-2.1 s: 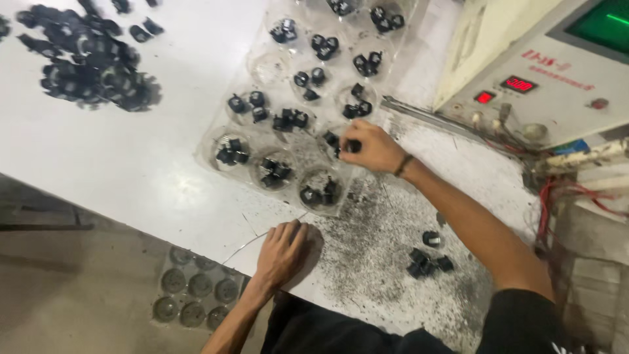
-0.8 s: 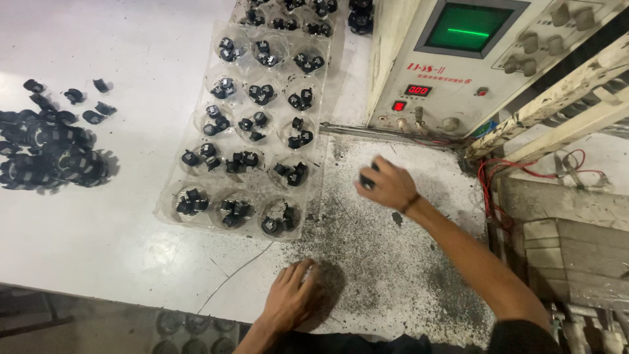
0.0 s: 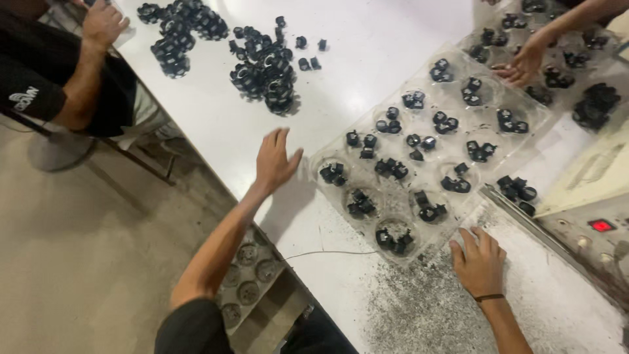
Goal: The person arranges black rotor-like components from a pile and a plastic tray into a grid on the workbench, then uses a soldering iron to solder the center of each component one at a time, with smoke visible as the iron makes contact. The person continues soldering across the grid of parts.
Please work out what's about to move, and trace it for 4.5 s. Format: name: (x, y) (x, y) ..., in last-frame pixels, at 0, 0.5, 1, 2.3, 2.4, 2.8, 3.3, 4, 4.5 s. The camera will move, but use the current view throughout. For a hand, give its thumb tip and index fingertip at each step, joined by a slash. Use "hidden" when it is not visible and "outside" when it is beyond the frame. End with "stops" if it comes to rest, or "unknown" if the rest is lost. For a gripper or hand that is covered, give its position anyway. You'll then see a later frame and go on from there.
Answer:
black rotor component: hidden hidden hidden hidden hidden (483, 295) (495, 297) (578, 317) (588, 313)
black rotor component: hidden hidden hidden hidden hidden hidden hidden (532, 343) (563, 340)
black rotor component: hidden hidden (259, 93) (400, 172) (416, 176) stops
left hand: (303, 147)/(289, 121) (301, 68)/(274, 51) (277, 95)/(257, 91) (411, 207)/(427, 192) (430, 211)/(448, 190) (417, 227)/(403, 208) outside (573, 338)/(584, 320) (499, 275)/(507, 248)
right hand: (451, 241)/(460, 228) (453, 246)/(463, 233) (450, 247)/(460, 234) (406, 228)/(419, 210) (417, 224)/(433, 215) (460, 297)/(475, 285) (473, 291)/(492, 277) (507, 342)/(526, 352) outside/(555, 353)

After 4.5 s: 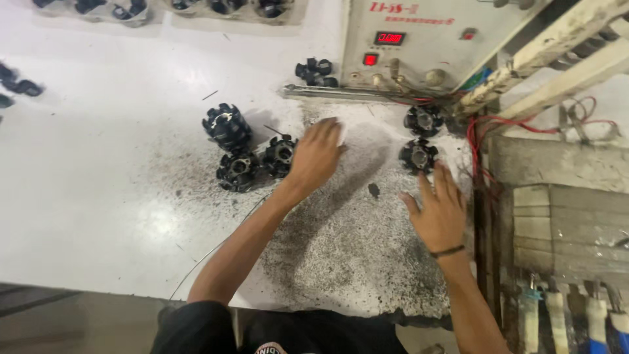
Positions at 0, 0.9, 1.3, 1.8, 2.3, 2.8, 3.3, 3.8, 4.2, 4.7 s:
black rotor component: (281, 154) (423, 202) (419, 198) (423, 201) stops
black rotor component: hidden (286, 161) (316, 179) (421, 255) (418, 238) (423, 240) (428, 240) stops
black rotor component: (237, 170) (237, 170) (237, 170) (237, 170) (248, 166) (409, 293) (420, 285) stops
black rotor component: hidden hidden hidden hidden hidden (263, 180) (264, 176) (355, 161) (376, 126) (386, 117)
black rotor component: (224, 123) (224, 123) (224, 123) (224, 123) (224, 123) (224, 123) (224, 123) (237, 120) (382, 187) (382, 155)
left hand: (349, 146)/(339, 120) (413, 178)/(425, 153) (322, 196)/(317, 166) (412, 223)/(421, 203) (263, 176)/(247, 167) (403, 277)/(412, 253) (288, 186)/(274, 169) (254, 131)/(243, 116) (371, 169)/(376, 145) (367, 125)/(369, 101)
right hand: (402, 191)/(421, 170) (411, 223)/(421, 209) (406, 216)/(417, 206) (407, 268)/(421, 262) (402, 259)/(419, 243) (401, 308)/(415, 289) (417, 277)/(431, 276) (343, 179)/(361, 169) (378, 198)/(383, 179) (373, 183)/(385, 164)

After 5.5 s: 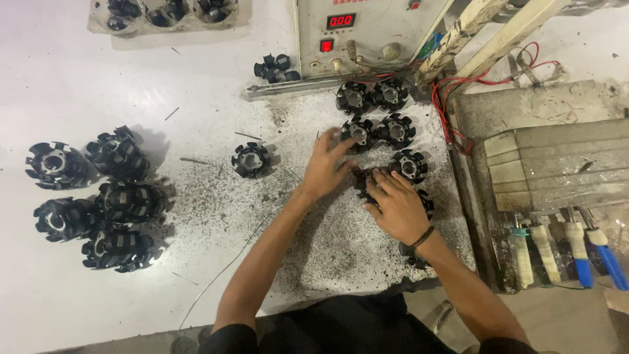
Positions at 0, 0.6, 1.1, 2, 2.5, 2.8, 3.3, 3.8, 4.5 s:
black rotor component: (370, 183) (363, 171) stops
black rotor component: (251, 159) (291, 185) (376, 215) (374, 213) (375, 216) (367, 215) stops
black rotor component: (115, 151) (115, 151) (115, 151) (327, 233) (380, 256) (376, 259) stops
black rotor component: hidden hidden hidden (232, 174) (232, 174) (235, 168) (313, 171) (306, 142) (316, 104)
black rotor component: hidden hidden hidden hidden hidden hidden (233, 174) (325, 195) (320, 146)
left hand: (355, 164)/(354, 141) (308, 202)/(298, 191) (368, 192)/(367, 171) (331, 255)/(329, 237) (365, 232)/(367, 208) (255, 178)/(240, 170) (253, 190)/(231, 157) (304, 169)/(300, 142) (320, 122)/(319, 106)
right hand: (364, 202)/(368, 179) (355, 192)/(366, 176) (362, 234)/(374, 219) (369, 232)/(377, 211) (364, 271)/(382, 257) (355, 253)/(370, 232) (316, 192)/(325, 177) (325, 219)/(336, 197) (312, 170)/(329, 157)

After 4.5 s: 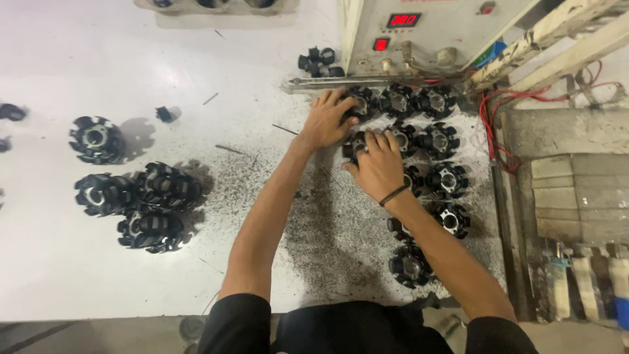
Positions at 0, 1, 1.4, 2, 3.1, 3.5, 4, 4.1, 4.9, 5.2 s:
black rotor component: (165, 186) (195, 172) (364, 204) (362, 186) stops
black rotor component: hidden hidden (190, 190) (185, 188) (367, 230) stops
black rotor component: hidden hidden hidden hidden (233, 182) (258, 198) (369, 271) stops
black rotor component: (149, 229) (149, 229) (149, 229) (149, 229) (149, 229) (149, 229) (149, 229) (149, 229) (280, 197) (310, 150)
left hand: (358, 121)/(359, 105) (219, 175)/(194, 176) (351, 196)/(348, 178) (247, 174)/(212, 160) (338, 199)/(339, 177) (278, 218)/(265, 207) (356, 245)/(360, 221) (342, 239)/(343, 211) (271, 207)/(272, 189) (192, 192)/(166, 187)
right hand: (345, 170)/(363, 158) (355, 171)/(361, 157) (362, 225)/(367, 204) (372, 241)/(383, 216) (356, 254)/(370, 232) (362, 248)/(368, 227) (363, 292)/(376, 274) (364, 290)/(375, 273) (294, 221)/(288, 192) (312, 169)/(319, 153)

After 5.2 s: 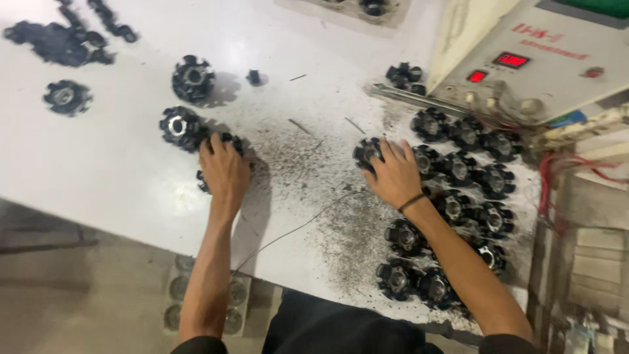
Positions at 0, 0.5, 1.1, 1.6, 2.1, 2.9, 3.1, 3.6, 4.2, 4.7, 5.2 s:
black rotor component: (371, 153) (393, 124) (395, 114) stops
black rotor component: (228, 148) (378, 172) (386, 150) stops
black rotor component: (208, 179) (208, 179) (208, 179) (372, 200) (372, 193) (377, 185) stops
black rotor component: (182, 127) (182, 127) (182, 127) (182, 127) (182, 127) (273, 156) (352, 218) (365, 224) (370, 225) stops
black rotor component: hidden hidden hidden hidden hidden hidden (274, 162) (300, 194) (358, 273) stops
black rotor component: hidden hidden hidden hidden hidden hidden hidden (280, 169) (302, 168) (348, 111) (359, 108)
black rotor component: (194, 79) (194, 79) (194, 79) (194, 79) (194, 79) (194, 79) (194, 79) (194, 79) (194, 79) (213, 92) (285, 123)
left hand: (248, 157)/(229, 144) (386, 149)/(393, 129) (303, 148)/(279, 124) (375, 217)/(365, 180) (333, 141)/(329, 111) (298, 174)/(283, 159) (342, 241)/(350, 219) (308, 213)/(303, 199) (293, 177)/(293, 159) (229, 109)/(221, 80) (289, 153)/(287, 135)
right hand: (364, 173)/(374, 160) (369, 193)/(384, 178) (383, 198)/(395, 175) (388, 173)/(392, 154) (363, 206)/(381, 188) (373, 206)/(382, 188) (378, 207)/(383, 188) (367, 244)/(370, 222) (326, 192)/(319, 168) (341, 126)/(352, 119) (354, 123)/(361, 111)

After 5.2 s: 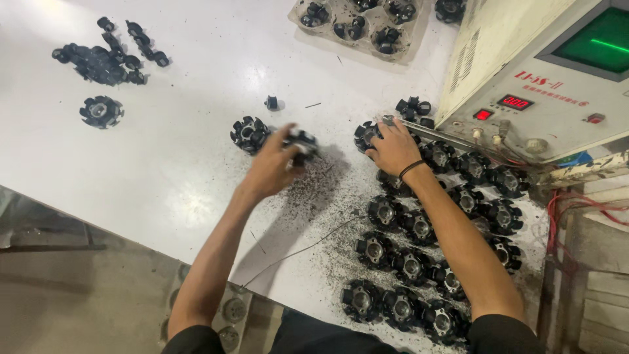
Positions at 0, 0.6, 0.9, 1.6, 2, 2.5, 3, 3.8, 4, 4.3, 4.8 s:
black rotor component: (299, 148) (365, 170) (360, 168) stops
black rotor component: (250, 134) (250, 134) (254, 130) (342, 206) (347, 201) (350, 201) (350, 201) (350, 201) (350, 201) (350, 201) (345, 204)
black rotor component: hidden hidden hidden (281, 153) (296, 176) (339, 234) (343, 237) (337, 234) (338, 244) stops
black rotor component: (101, 111) (101, 111) (101, 111) (101, 111) (101, 111) (101, 111) (108, 118) (318, 271) (326, 284) stops
left hand: (301, 175)/(300, 159) (380, 152)/(379, 138) (282, 125)/(265, 114) (336, 220)/(337, 200) (308, 196)/(300, 186) (278, 187)/(265, 169) (142, 115)/(105, 101) (306, 298)/(305, 278) (323, 317)/(325, 287) (325, 312)/(325, 284) (347, 220)/(348, 204)
right hand: (364, 151)/(372, 140) (346, 182)/(364, 172) (355, 196)/(373, 178) (357, 191)/(365, 178) (348, 222)/(351, 203) (352, 230)/(346, 210) (346, 262)/(345, 239) (346, 257)/(344, 239) (343, 267)/(342, 247) (342, 256)/(346, 243) (356, 188)/(356, 181)

